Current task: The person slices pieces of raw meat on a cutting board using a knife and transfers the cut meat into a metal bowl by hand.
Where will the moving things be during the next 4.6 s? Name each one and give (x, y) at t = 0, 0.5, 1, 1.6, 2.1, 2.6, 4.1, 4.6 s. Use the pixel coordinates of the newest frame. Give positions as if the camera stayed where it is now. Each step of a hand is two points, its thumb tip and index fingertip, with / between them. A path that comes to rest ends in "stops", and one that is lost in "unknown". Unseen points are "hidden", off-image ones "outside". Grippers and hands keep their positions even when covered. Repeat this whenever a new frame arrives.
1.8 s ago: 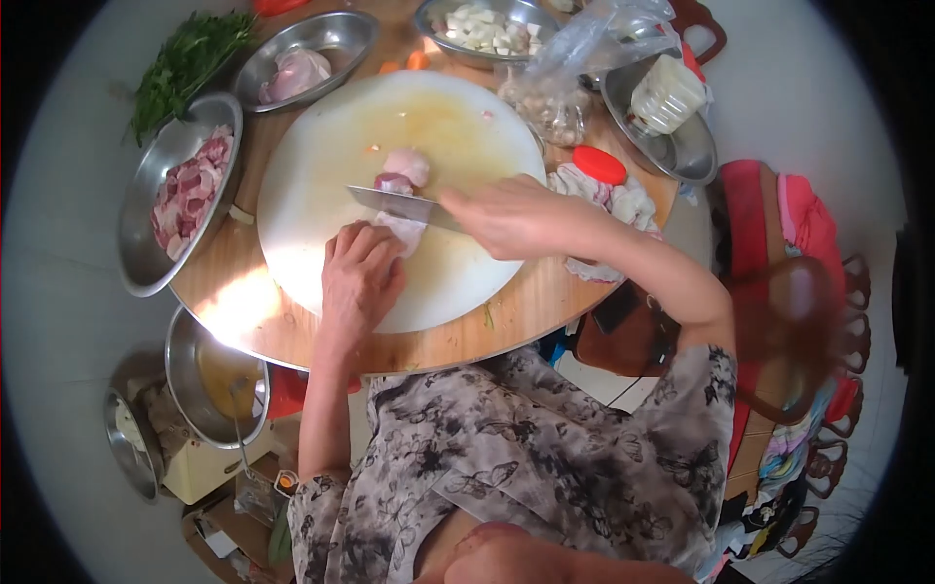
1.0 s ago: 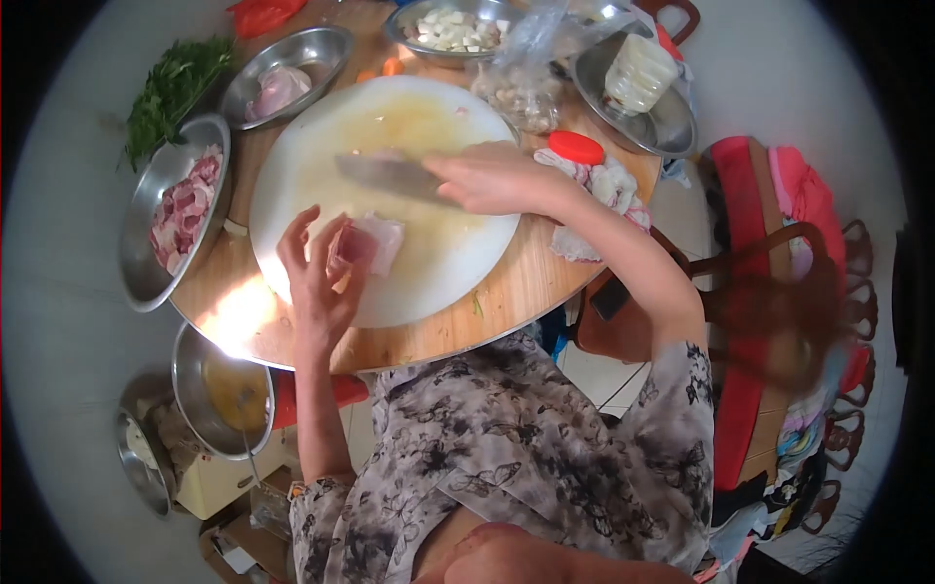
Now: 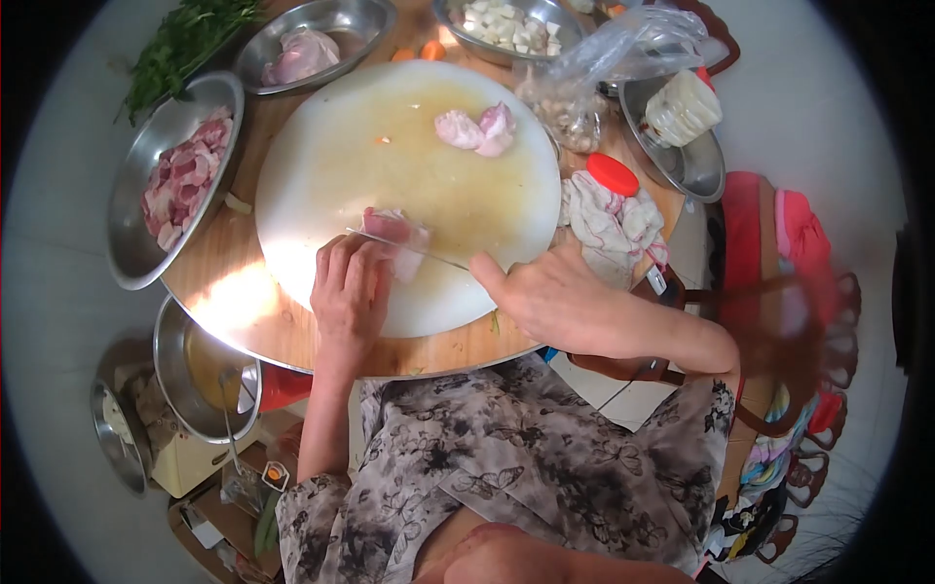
steel cleaver with red-brown handle: (421, 251) (386, 230) (373, 220) (424, 245) (377, 244) (320, 231) (387, 247) (292, 232)
strip of raw pork: (393, 242) (396, 248) (392, 249) (402, 246) (391, 245) (365, 237) (378, 234) (375, 273)
left hand: (378, 263)/(378, 246) (375, 269)/(378, 247) (375, 265)/(373, 239) (378, 273)/(379, 244) (398, 281)/(392, 259) (395, 283)/(395, 259) (376, 298)/(374, 266) (378, 299)/(371, 266)
right hand: (520, 297)/(502, 270) (484, 271)/(461, 239) (455, 252)/(439, 230) (511, 286)/(497, 258) (471, 275)/(451, 249) (408, 252)/(382, 226) (489, 267)/(458, 243) (360, 244)/(344, 217)

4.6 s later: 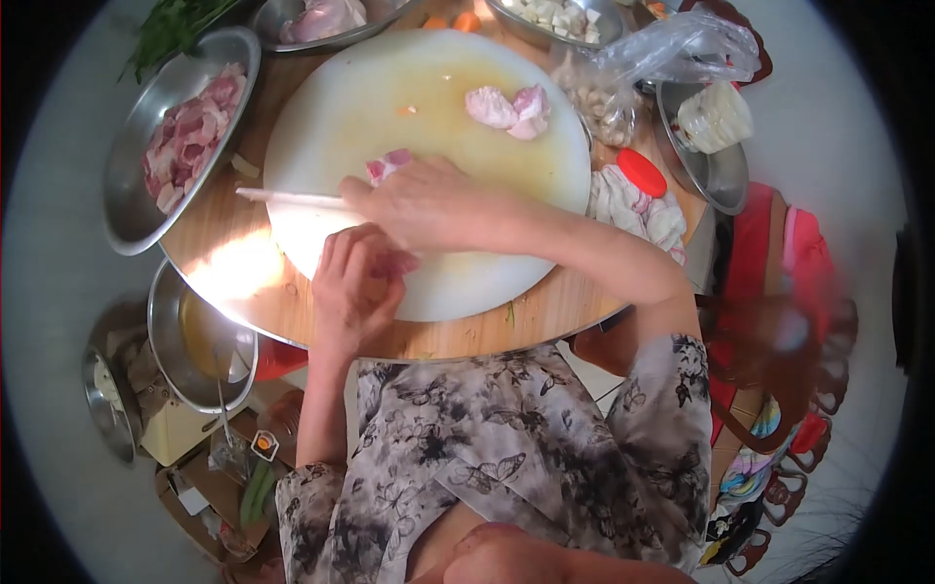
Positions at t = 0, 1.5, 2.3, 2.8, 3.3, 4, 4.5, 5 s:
steel cleaver with red-brown handle: (304, 201) (584, 187) (593, 189) (608, 189) (598, 189) stops
strip of raw pork: (392, 251) (418, 170) hidden hidden hidden hidden hidden hidden
small bunch of raw pork chunks: (507, 109) (507, 109) (529, 103) (472, 109) (116, 62) hidden hidden hidden
large slab of raw pork: (323, 19) (323, 19) (323, 19) (323, 19) (323, 19) (330, 12) outside outside
left hand: (391, 279)/(388, 244) (389, 147)/(385, 124) (538, 120)/(526, 90) (472, 94)/(472, 91) (101, 74)/(100, 60) (343, 26)/(323, 20) outside outside
right hand: (377, 219)/(362, 189) (582, 223)/(582, 215) (590, 224)/(586, 215) (602, 221)/(602, 213) (596, 221)/(595, 212) (593, 223)/(593, 210) stops

